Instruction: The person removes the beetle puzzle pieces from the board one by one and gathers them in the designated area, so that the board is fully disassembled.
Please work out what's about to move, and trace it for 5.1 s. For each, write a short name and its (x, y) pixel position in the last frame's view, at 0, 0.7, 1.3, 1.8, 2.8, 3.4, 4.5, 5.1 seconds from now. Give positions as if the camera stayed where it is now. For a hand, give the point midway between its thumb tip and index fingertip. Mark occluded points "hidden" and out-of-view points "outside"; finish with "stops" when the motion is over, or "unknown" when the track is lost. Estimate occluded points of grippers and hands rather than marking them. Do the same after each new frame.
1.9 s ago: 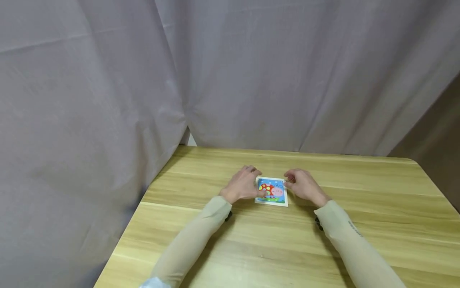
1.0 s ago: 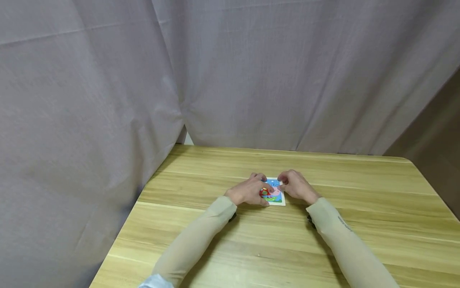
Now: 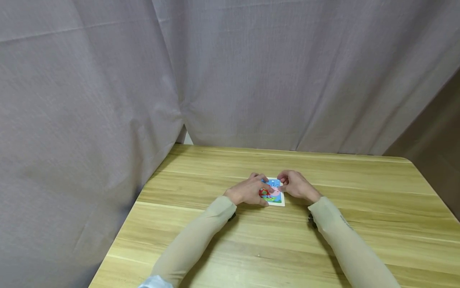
blue sky corner puzzle piece: (275, 182) (274, 182) (286, 181) (300, 180) (317, 182) (319, 182) hidden (319, 181)
left hand: (279, 198) (278, 197) (272, 189) (266, 190) stops
right hand: (285, 183) (285, 183) (295, 181) (308, 181) (325, 182) (327, 182) (308, 181) (287, 190)

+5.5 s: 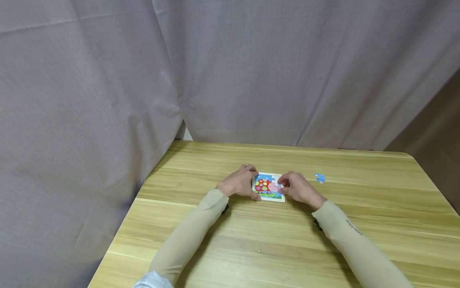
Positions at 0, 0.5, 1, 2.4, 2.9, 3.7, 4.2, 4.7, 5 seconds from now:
pink beetle face puzzle piece: (275, 187) (276, 186) (274, 186) (276, 185) (276, 186) (280, 184) (296, 186) (315, 189) (322, 189)
left hand: (267, 186) (272, 192) (272, 192) (276, 196) (270, 188) stops
right hand: (285, 187) (285, 187) (284, 184) (285, 187) (285, 187) (290, 185) (306, 187) (323, 189) (330, 190)

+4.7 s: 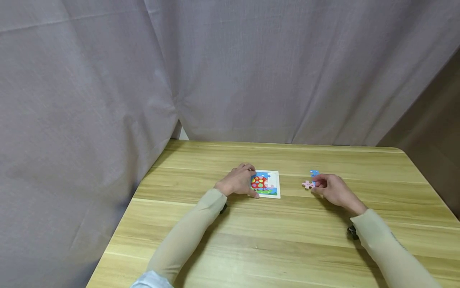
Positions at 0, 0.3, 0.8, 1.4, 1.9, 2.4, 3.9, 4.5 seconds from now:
right hand: (318, 185) (324, 186) (324, 187) (326, 187) (324, 185) (305, 185) (281, 192) (280, 192)

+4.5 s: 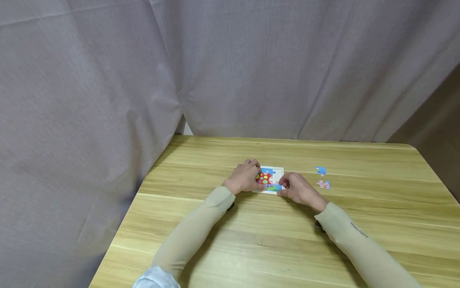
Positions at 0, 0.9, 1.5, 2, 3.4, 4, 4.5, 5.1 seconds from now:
blue and green corner puzzle piece: (277, 188) (277, 190) (288, 191) (307, 192) (329, 198) stops
right hand: (285, 190) (285, 191) (298, 193) (315, 195) (338, 201) (336, 197) (306, 180) (282, 173)

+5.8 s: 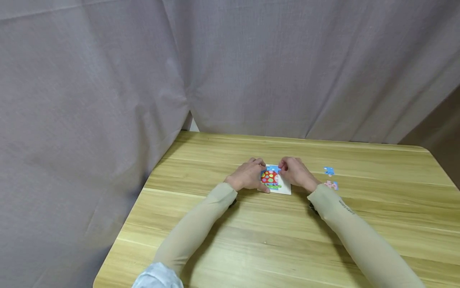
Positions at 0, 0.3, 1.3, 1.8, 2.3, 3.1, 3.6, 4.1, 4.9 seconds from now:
blue sky edge puzzle piece: (274, 169) (273, 169) (284, 168) (300, 167) (310, 167) stops
right hand: (288, 171) (288, 171) (296, 169) (312, 169) (322, 169) (324, 169) (306, 172) (286, 177) (284, 179)

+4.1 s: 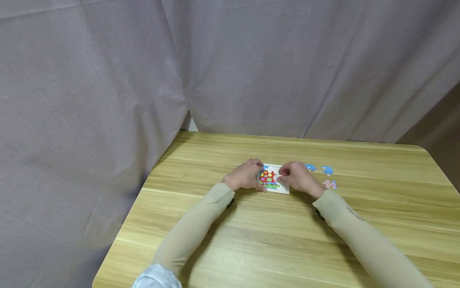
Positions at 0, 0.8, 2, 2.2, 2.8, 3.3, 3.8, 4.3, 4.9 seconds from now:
red spotted center puzzle piece: (272, 177) (272, 176) (276, 175) (284, 176) (306, 179) (311, 179) stops
right hand: (285, 176) (283, 178) (287, 176) (293, 176) (314, 180) (320, 180) (320, 179) (315, 181) (292, 183)

